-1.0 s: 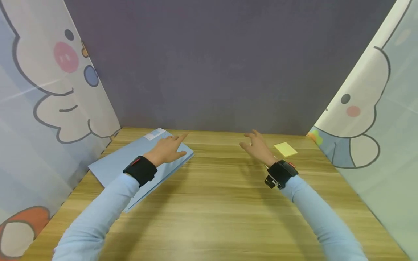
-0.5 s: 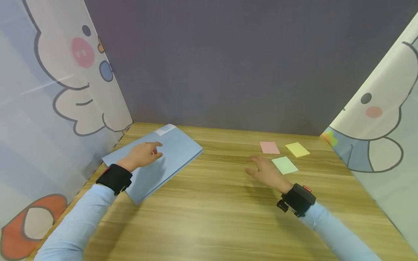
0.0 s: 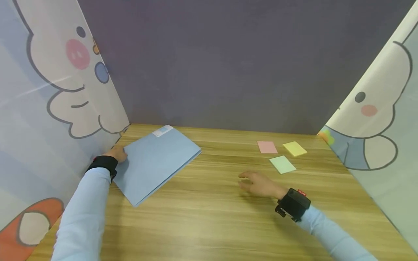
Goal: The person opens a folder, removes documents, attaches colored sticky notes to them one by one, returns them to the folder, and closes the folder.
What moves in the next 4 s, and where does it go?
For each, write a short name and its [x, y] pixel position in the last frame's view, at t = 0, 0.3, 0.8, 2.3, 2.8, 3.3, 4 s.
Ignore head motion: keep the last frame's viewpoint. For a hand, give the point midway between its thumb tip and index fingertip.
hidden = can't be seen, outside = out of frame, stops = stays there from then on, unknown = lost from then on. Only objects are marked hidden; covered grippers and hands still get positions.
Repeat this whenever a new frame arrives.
light blue folder: [154, 163] [155, 163] [167, 164] [190, 166] [203, 170] [220, 178] [222, 178]
left hand: [117, 152] [119, 154] [134, 161] [166, 170] [180, 178] [198, 187] [207, 196]
right hand: [240, 182] [239, 182] [223, 179] [212, 184] [227, 189] [248, 199] [251, 196]

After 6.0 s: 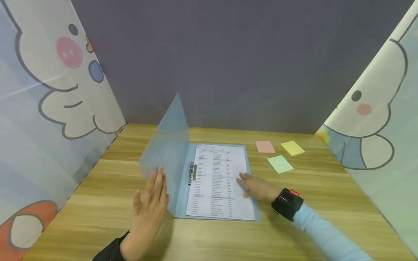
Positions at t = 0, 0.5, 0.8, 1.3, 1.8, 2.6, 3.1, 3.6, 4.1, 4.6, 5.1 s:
light blue folder: [181, 174] [177, 177] [179, 179] [181, 179] [177, 186] [176, 159] [175, 160] [175, 159] [175, 160] [175, 158] [175, 180]
left hand: [158, 185] [139, 201] [138, 208] [147, 192] [188, 176] [191, 180] [192, 180] [193, 175] [194, 175] [193, 174] [189, 172]
right hand: [242, 192] [242, 193] [242, 193] [241, 193] [242, 192] [241, 173] [236, 177] stops

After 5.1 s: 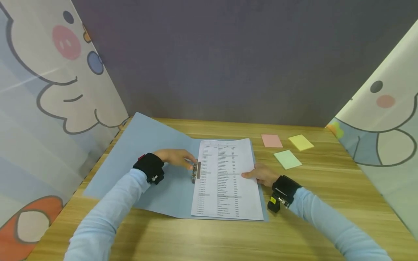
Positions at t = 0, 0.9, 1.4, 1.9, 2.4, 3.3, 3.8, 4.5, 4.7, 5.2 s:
light blue folder: [179, 176] [181, 176] [178, 182] [178, 176] [178, 170] [153, 160] [126, 147] [115, 137] stops
stack of printed documents: [227, 178] [226, 179] [226, 180] [226, 182] [226, 181] [231, 180] [232, 183] stops
left hand: [193, 168] [197, 154] [193, 155] unknown
right hand: [241, 175] [241, 176] [242, 176] [242, 177] [241, 177] [247, 175] stops

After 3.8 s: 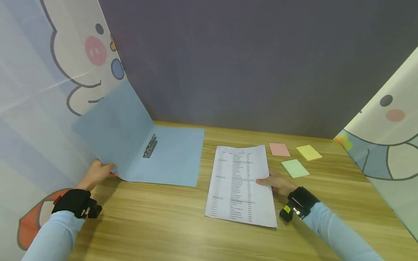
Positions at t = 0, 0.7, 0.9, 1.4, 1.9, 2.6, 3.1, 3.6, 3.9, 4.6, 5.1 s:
light blue folder: [140, 147] [131, 138] stops
stack of printed documents: [241, 184] [241, 184] [242, 185] [243, 185] [243, 183] [240, 185] [233, 184] [233, 188] stops
green sticky note pad: [295, 168] [295, 168] [295, 168] [295, 168] [295, 168] [295, 168] [295, 168] [291, 163] [291, 164] [266, 164] [239, 181]
left hand: [106, 170] [92, 155] [93, 156] [102, 174] [188, 202] [203, 212] [200, 214] [206, 213] [208, 214] [225, 190] [230, 185]
right hand: [257, 181] [257, 181] [257, 182] [257, 182] [260, 180] [257, 183] [257, 182] [293, 168] [293, 169] [269, 167] [240, 183]

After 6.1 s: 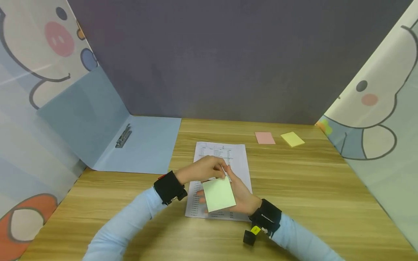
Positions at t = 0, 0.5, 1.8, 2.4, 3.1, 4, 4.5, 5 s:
green sticky note pad: [219, 194] [225, 181] [228, 186] [227, 188] [228, 188] [228, 187] stops
left hand: [226, 175] [222, 194] [226, 186] [223, 184] [223, 184] [220, 185] [216, 183] [214, 181]
right hand: [216, 175] [225, 163] [224, 167] [222, 167] [221, 169] [223, 169] stops

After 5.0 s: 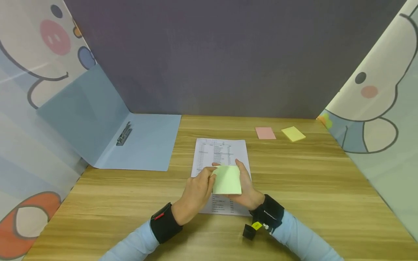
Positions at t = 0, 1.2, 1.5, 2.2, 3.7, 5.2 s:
green sticky note pad: [228, 181] [230, 180] [231, 179] [230, 180] [277, 169] [272, 170]
right hand: [224, 163] [228, 162] [231, 162] [231, 163] [281, 166] [265, 157]

